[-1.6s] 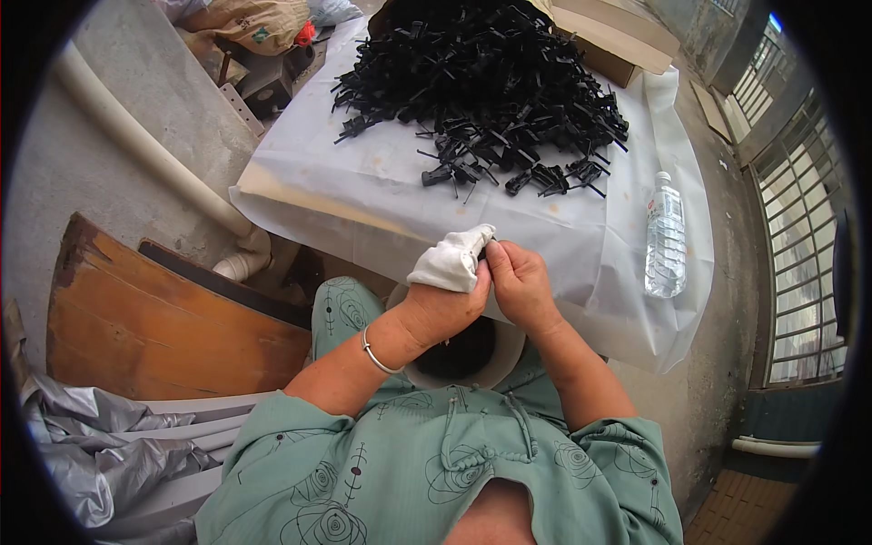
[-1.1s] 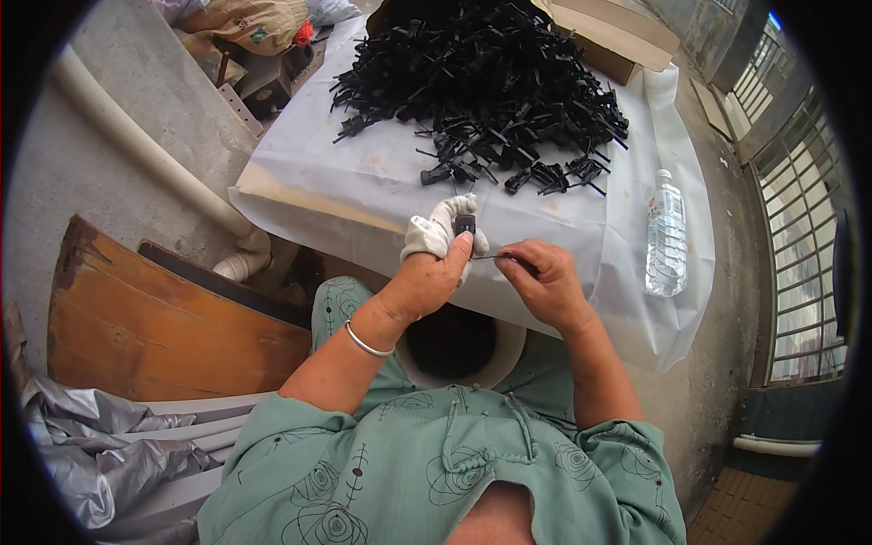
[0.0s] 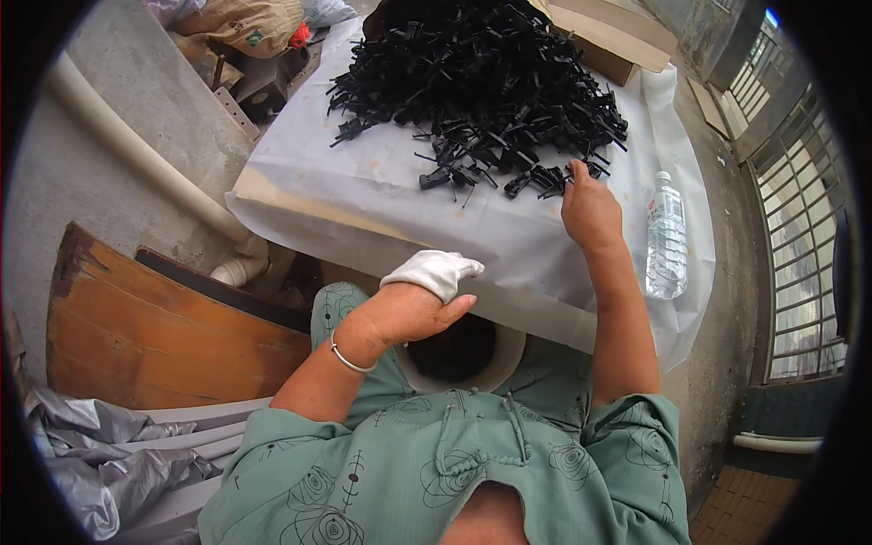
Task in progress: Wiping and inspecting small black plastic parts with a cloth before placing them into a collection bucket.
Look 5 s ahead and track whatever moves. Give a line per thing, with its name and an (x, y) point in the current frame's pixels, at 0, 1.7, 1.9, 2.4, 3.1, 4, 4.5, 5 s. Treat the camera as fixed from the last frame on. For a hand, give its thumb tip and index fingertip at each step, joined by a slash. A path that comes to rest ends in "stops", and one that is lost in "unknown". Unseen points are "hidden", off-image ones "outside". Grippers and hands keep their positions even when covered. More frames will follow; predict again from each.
black plastic part: (549, 180) (488, 253) (478, 236) (489, 253) hidden hidden hidden hidden
black plastic part: hidden (533, 222) (533, 222) (533, 222) (533, 222) (497, 251) (469, 229) (481, 252)
left hand: (471, 296)/(477, 266) (495, 259)/(497, 233) (480, 246)/(479, 215) (490, 267)/(505, 243) (478, 277)/(481, 251) (495, 260)/(500, 234) (475, 240)/(475, 213) (484, 264)/(496, 244)
right hand: (564, 186)/(569, 176) (497, 249)/(495, 269) (500, 261)/(500, 262) (500, 261)/(510, 251) (542, 234)/(548, 237) (501, 249)/(502, 267) (500, 260)/(500, 265) (492, 261)/(496, 275)

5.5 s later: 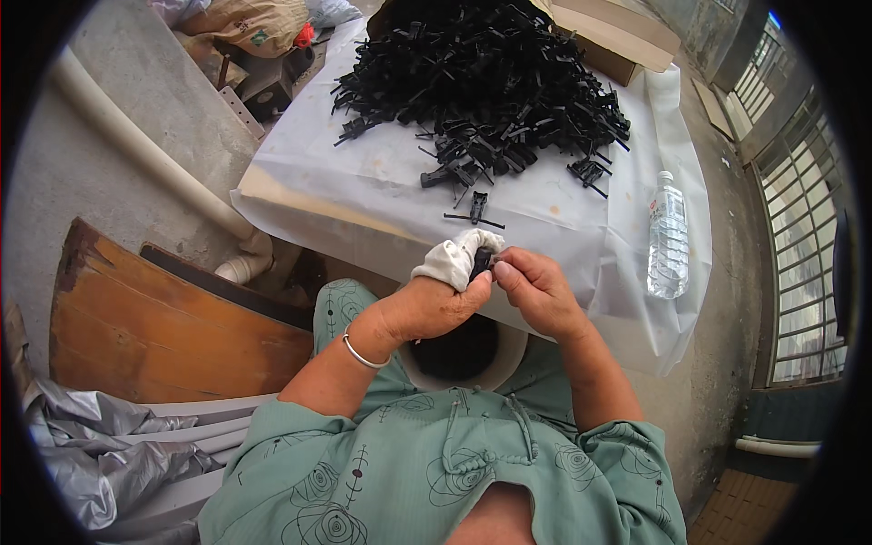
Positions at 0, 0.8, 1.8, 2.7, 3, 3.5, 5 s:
black plastic part: (477, 207) (477, 207) (485, 244) (481, 252) (474, 245) hidden hidden
left hand: (488, 276)/(499, 248) (479, 280)/(478, 255) (488, 254)/(491, 228) (478, 256)/(492, 232) (479, 259)/(489, 235) (465, 279)/(469, 248) (479, 257)/(478, 231)
right hand: (496, 264)/(495, 277) (486, 261)/(494, 275) (495, 243)/(492, 262) (495, 256)/(498, 249) (487, 252)/(492, 265) (518, 163)/(530, 168) (490, 249)/(492, 264)

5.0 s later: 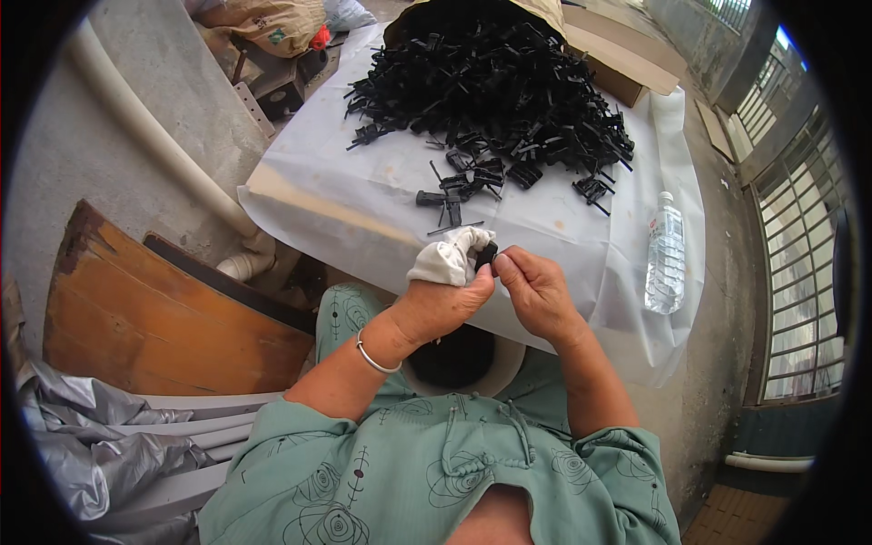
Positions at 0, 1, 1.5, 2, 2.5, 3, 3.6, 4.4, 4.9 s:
black plastic part: (454, 211) (454, 211) (454, 211) (454, 211) (455, 243) (467, 246) (449, 237) (458, 258) hidden
left hand: (487, 266)/(487, 241) (475, 265)/(485, 240) (468, 279)/(477, 259) (441, 253)/(445, 245) (453, 235)/(461, 224) (470, 262)/(473, 238) (457, 247)/(459, 221) (461, 274)/(467, 251) (437, 207)/(436, 195)
right hand: (498, 259)/(499, 274) (491, 269)/(495, 261) (471, 270)/(474, 286) (486, 226)/(492, 220) (474, 274)/(480, 264) (483, 248)/(492, 265) (483, 269)/(485, 269) (462, 263)/(466, 280) (467, 205)/(476, 201)

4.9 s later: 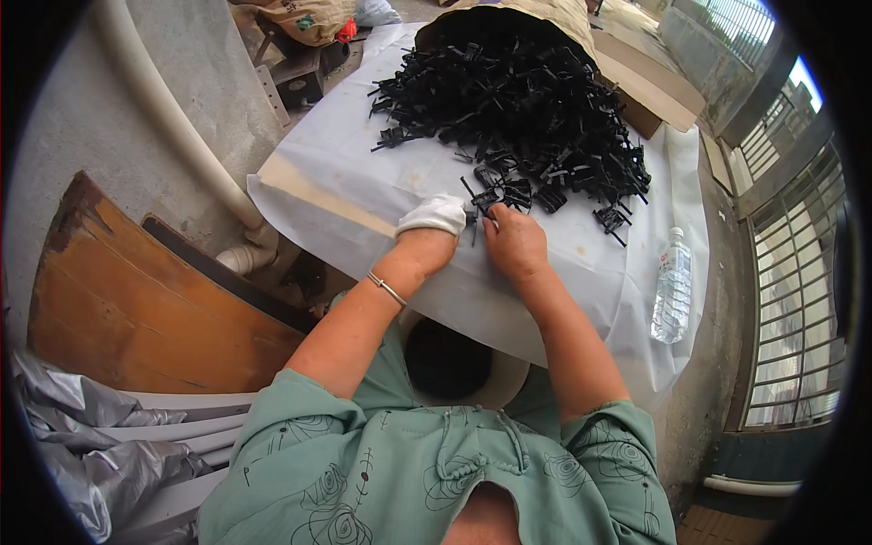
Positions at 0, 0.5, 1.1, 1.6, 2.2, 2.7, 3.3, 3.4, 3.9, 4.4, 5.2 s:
black plastic part: (469, 217) (492, 263) (505, 283) (533, 325) (509, 328) (481, 327) (485, 306) (480, 301) (492, 311) (496, 314) hidden
black plastic part: hidden (527, 254) (527, 254) (527, 254) (527, 254) (527, 254) (527, 254) (527, 254) (527, 254) (527, 254) (508, 294)
left hand: (457, 220)/(456, 208) (484, 266)/(492, 244) (505, 286)/(491, 261) (525, 312)/(525, 282) (506, 323)/(513, 291) (481, 329)/(485, 300) (485, 311)/(484, 278) (481, 305)/(481, 272) (488, 318)/(503, 295) (493, 317)/(499, 288) (508, 300)/(517, 278)
right hand: (486, 220)/(495, 217) (541, 257)/(548, 249) (502, 318)/(502, 319) (523, 333)/(537, 330) (515, 312)/(512, 328) (489, 309)/(482, 336) (505, 308)/(498, 314) (495, 325)/(492, 320) (501, 310)/(502, 320) (512, 291)/(515, 300) (517, 279)/(519, 290)

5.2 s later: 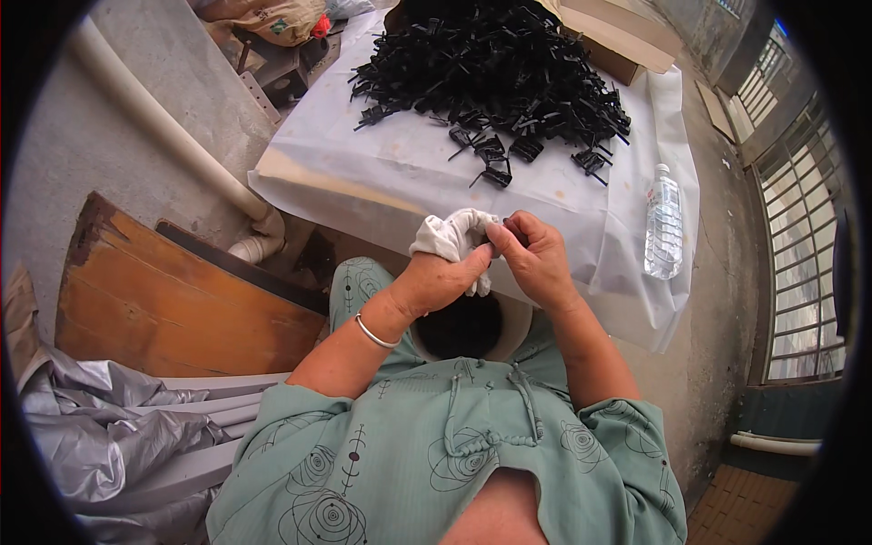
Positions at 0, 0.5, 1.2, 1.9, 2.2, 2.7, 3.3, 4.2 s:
black plastic part: (492, 243) (486, 238) (479, 242) (477, 252) (478, 248) (479, 247) (471, 250) hidden
black plastic part: (496, 177) (496, 177) (496, 177) (496, 177) (496, 177) (496, 177) (496, 177) (483, 218)
left hand: (490, 247)/(497, 225) (481, 250)/(484, 226) (486, 253)/(495, 224) (486, 262)/(495, 233) (484, 268)/(493, 243) (478, 261)/(492, 239) (473, 260)/(477, 231) (486, 220)/(494, 201)
right hand: (497, 227)/(503, 238) (484, 237)/(475, 256) (488, 246)/(498, 256) (487, 254)/(491, 263) (487, 259)/(494, 273) (492, 244)/(490, 266) (487, 235)/(493, 250) (478, 256)/(488, 220)

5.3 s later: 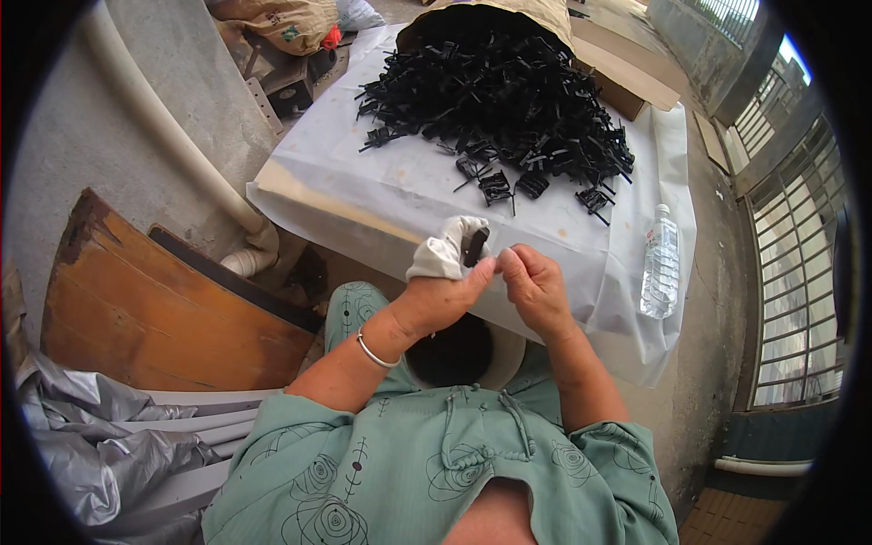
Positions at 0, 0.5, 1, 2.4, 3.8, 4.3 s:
black plastic part: (495, 187) (495, 187) (495, 187) (493, 256) (492, 262) (484, 257)
left hand: (483, 258)/(482, 226) (484, 266)/(497, 242) (476, 268)/(478, 251) (489, 244)/(486, 240) (487, 277)/(492, 250) (485, 268)/(484, 237)
right hand: (500, 254)/(495, 269) (489, 263)/(496, 265) (474, 261)/(479, 276) (469, 296)/(473, 284) (501, 262)/(508, 268) (491, 261)/(488, 268)

